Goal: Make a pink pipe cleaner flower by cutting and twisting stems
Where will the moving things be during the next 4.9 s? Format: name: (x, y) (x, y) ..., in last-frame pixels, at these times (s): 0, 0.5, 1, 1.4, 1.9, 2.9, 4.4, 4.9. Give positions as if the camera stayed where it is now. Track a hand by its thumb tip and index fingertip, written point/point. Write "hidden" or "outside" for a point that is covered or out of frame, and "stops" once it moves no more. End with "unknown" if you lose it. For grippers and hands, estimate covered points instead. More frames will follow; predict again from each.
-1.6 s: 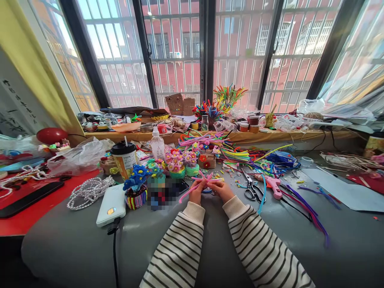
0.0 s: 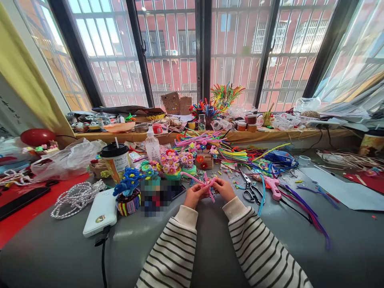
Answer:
right hand: (211, 182)/(210, 185) (213, 189)/(209, 184) (209, 189)/(207, 189) (211, 184)/(211, 181) (211, 183)/(213, 177) (212, 184)/(209, 181) (209, 187)/(206, 185) (209, 187)/(209, 188)

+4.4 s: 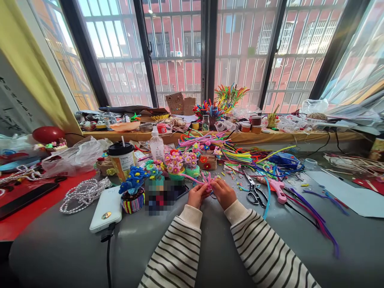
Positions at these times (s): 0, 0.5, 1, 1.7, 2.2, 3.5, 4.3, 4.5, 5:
left hand: (208, 184)/(207, 185) (209, 184)/(208, 186) (208, 183)/(211, 183) (208, 182)/(207, 183) (208, 182)/(207, 183) (217, 190)/(208, 184) (209, 184)/(202, 179) stops
right hand: (213, 187)/(210, 185) (213, 187)/(213, 189) (213, 183)/(216, 188) (214, 183)/(213, 186) (216, 181)/(216, 179) (217, 182)/(216, 185) (216, 183)/(215, 181) stops

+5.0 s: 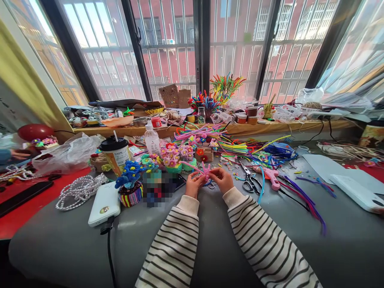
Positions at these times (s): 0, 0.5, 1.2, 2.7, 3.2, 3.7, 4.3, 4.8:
right hand: (211, 175)/(210, 173) (211, 176)/(208, 176) (210, 179)/(206, 179) (209, 179)/(209, 181) (209, 176)/(214, 181) (210, 175)/(210, 178) (211, 174)/(211, 176) (212, 174)/(213, 173)

